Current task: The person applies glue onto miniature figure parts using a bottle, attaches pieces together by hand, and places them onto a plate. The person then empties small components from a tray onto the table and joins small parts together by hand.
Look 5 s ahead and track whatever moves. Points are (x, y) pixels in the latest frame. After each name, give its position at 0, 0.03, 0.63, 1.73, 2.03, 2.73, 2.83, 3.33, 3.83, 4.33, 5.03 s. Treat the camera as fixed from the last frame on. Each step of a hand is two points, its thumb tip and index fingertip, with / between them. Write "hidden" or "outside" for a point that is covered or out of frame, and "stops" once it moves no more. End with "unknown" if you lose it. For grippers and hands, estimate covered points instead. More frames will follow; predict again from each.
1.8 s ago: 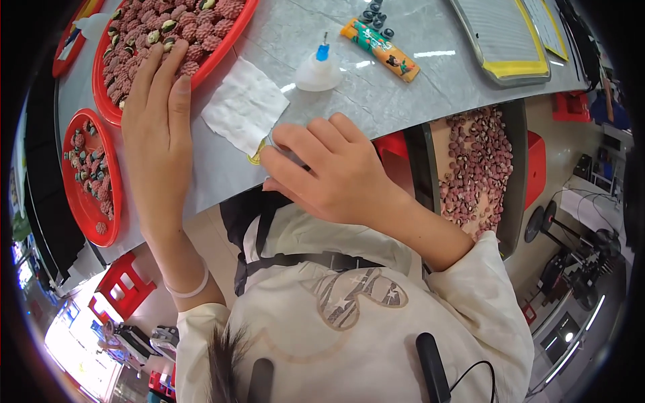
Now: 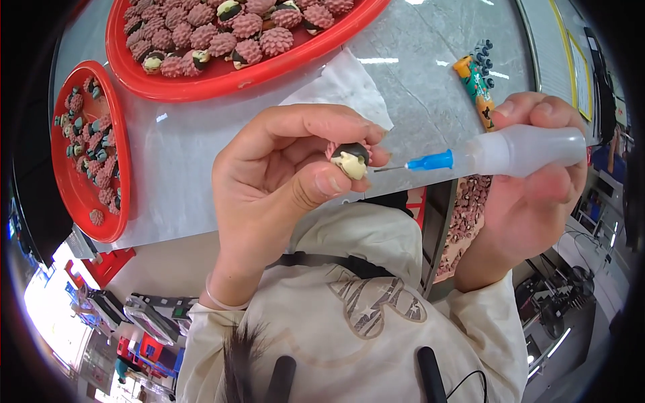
glue bottle with blue needle tip: (516, 151) (515, 150) (497, 216) (435, 102) (435, 102) (435, 102) (435, 102) (435, 102) (435, 102) (435, 102) (436, 94)
pink-haired figure head: (350, 159) (350, 161) (343, 167) (347, 170) (350, 194) (362, 262) (363, 262) (366, 258) hidden hidden hidden
small blue-gray figure body: hidden hidden hidden hidden (523, 146) (391, 258) (393, 258) (390, 258) hidden hidden hidden
left hand: (353, 178)/(341, 120) (353, 180)/(342, 120) (347, 185)/(337, 126) (341, 189)/(345, 146) (349, 208)/(352, 156) (357, 303)/(350, 218) (357, 305)/(356, 219) (368, 296)/(356, 226) (87, 175)/(73, 151) unknown
right hand: (562, 191)/(519, 91) (563, 188)/(517, 88) (533, 295)/(561, 157) (491, 96)/(497, 83) (527, 147)/(536, 128) (399, 264)/(421, 257) (398, 262)/(423, 257) (395, 241)/(419, 260) (421, 268)/(450, 235) (436, 205)/(447, 192) (433, 111)/(446, 70)

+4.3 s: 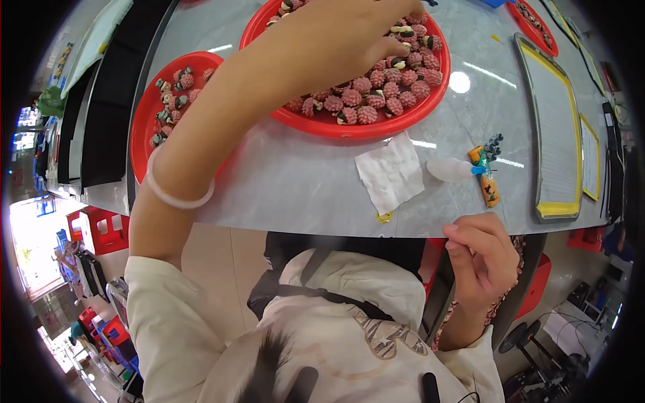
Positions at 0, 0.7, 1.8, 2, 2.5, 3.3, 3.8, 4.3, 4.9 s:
glue bottle with blue needle tip: (451, 169) (455, 167) (495, 236) (491, 239) (480, 250) (460, 185) (456, 178) stops
pink-haired figure head: hidden (386, 163) (393, 228) (397, 236) (400, 241) (406, 237) (410, 240) (417, 241) (414, 250)
small blue-gray figure body: hidden hidden hidden hidden hidden hidden (496, 151) (462, 241) (428, 254)
left hand: (411, 42)/(415, 10) (393, 186)/(399, 145) (407, 246)/(395, 202) (404, 257)/(396, 211) (405, 253)/(396, 212) (400, 250)/(401, 218) (405, 251)/(404, 219) (420, 249)/(410, 214) (412, 273)/(403, 231)
right hand: (447, 241)/(455, 228) (455, 182)/(467, 155) (531, 254)/(513, 200) (529, 256)/(510, 200) (518, 290)/(512, 218) (458, 191)/(480, 170) (501, 160)/(505, 149) (466, 255)/(469, 230) (429, 257)/(448, 254)

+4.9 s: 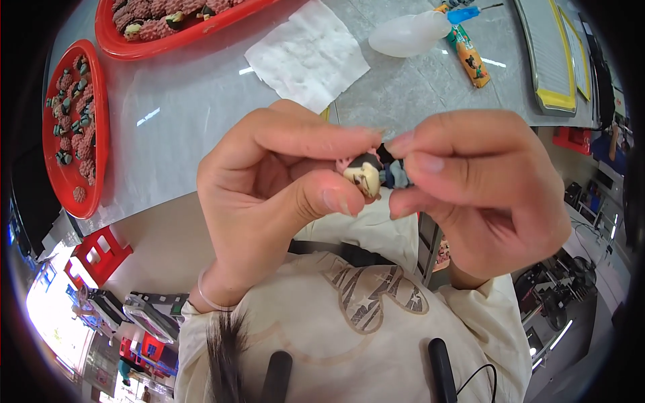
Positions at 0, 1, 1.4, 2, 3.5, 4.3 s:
glue bottle with blue needle tip: (413, 33) (413, 33) (413, 33) (413, 33) (541, 103) (521, 159)
pink-haired figure head: (362, 173) (269, 144) hidden hidden hidden hidden
small blue-gray figure body: (394, 174) (271, 172) hidden hidden hidden hidden
pink-haired figure head: hidden hidden hidden hidden (343, 125) (359, 147)
left hand: (363, 227)/(338, 141) (323, 228)/(259, 104) (59, 142)/(42, 115) unknown
right hand: (399, 179)/(435, 171) (417, 168)/(441, 105) (490, 139)/(496, 112) (462, 125)/(469, 110) (574, 146)/(532, 58) (571, 267)/(564, 123)

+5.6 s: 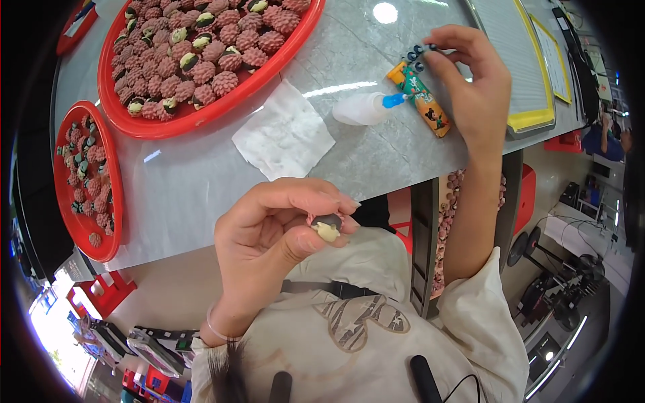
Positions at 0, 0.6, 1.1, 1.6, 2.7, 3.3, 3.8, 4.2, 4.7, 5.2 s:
glue bottle with blue needle tip: (363, 109) (363, 109) (363, 109) (363, 109) (363, 109) (357, 112) (436, 152) (450, 210) (409, 225) (430, 259)
pink-haired figure head: (326, 226) (330, 223) (330, 238) (296, 234) hidden hidden hidden hidden hidden hidden
small blue-gray figure body: (431, 47) (391, 209) (360, 237) (308, 239) hidden hidden hidden hidden hidden hidden
pink-haired figure head: hidden hidden hidden hidden (150, 99) (148, 100) (150, 137) (283, 224) (297, 240) (301, 242)
left hand: (317, 239)/(315, 197) (327, 243)/(315, 187) (332, 269)/(316, 207) (311, 280)/(308, 199) (147, 105)/(140, 92) (145, 102)/(138, 92) (161, 157)/(145, 117) (281, 251)/(283, 182) (298, 263)/(299, 200) (307, 270)/(301, 209)
right hand: (439, 56)/(439, 33) (407, 222)/(405, 182) (374, 240)/(377, 228) (342, 255)/(346, 233) (448, 166)/(443, 152) (370, 123)/(372, 87) (448, 158)/(448, 107) (473, 245)/(480, 133) (475, 241)/(439, 143) (475, 304)/(492, 179)

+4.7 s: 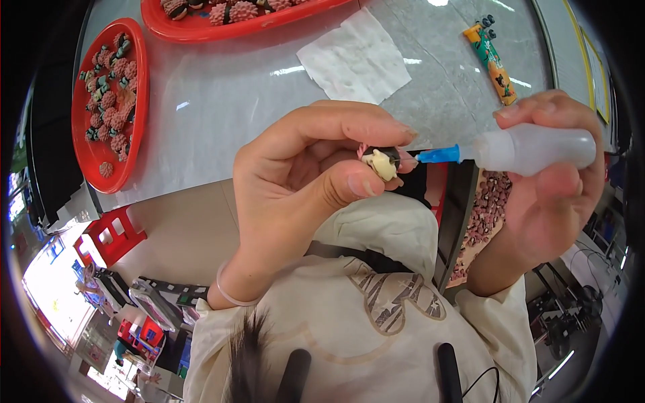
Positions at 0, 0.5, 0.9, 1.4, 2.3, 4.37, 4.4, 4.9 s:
glue bottle with blue needle tip: (528, 149) (542, 194) (493, 68) (450, 64) stops
pink-haired figure head: (380, 162) (381, 167) (391, 160) (394, 167) (406, 163) hidden hidden hidden
small blue-gray figure body: hidden hidden hidden (491, 37) (442, 168) hidden hidden hidden
left hand: (390, 184)/(380, 121) (393, 199)/(380, 134) (386, 189)/(381, 128) (389, 194)/(387, 139) (411, 184)/(385, 122) outside outside outside
right hand: (576, 184)/(526, 97) (565, 260)/(571, 142) (491, 94)/(516, 61) (502, 50)/(502, 31) (443, 194)/(461, 149) (501, 141)/(501, 132) (500, 142)/(499, 133) (517, 119)/(518, 113)

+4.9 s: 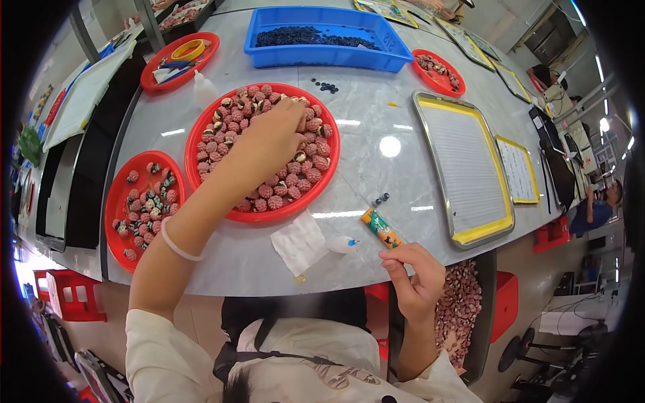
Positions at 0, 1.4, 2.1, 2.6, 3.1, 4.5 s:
glue bottle with blue needle tip: (341, 244) (369, 270) (378, 281) (337, 242) stops
small blue-gray figure body: hidden hidden hidden hidden (405, 204) (313, 287)
left hand: (302, 135)/(294, 127) (300, 285)/(305, 266) (300, 287)/(308, 271) (300, 288)/(304, 275) (301, 293)/(308, 275) (317, 301)/(313, 275)
right hand: (390, 260)/(390, 256) (400, 286)/(395, 243) (401, 295)/(417, 245) (352, 251)/(351, 232) (406, 209)/(407, 198) (316, 296)/(321, 288)

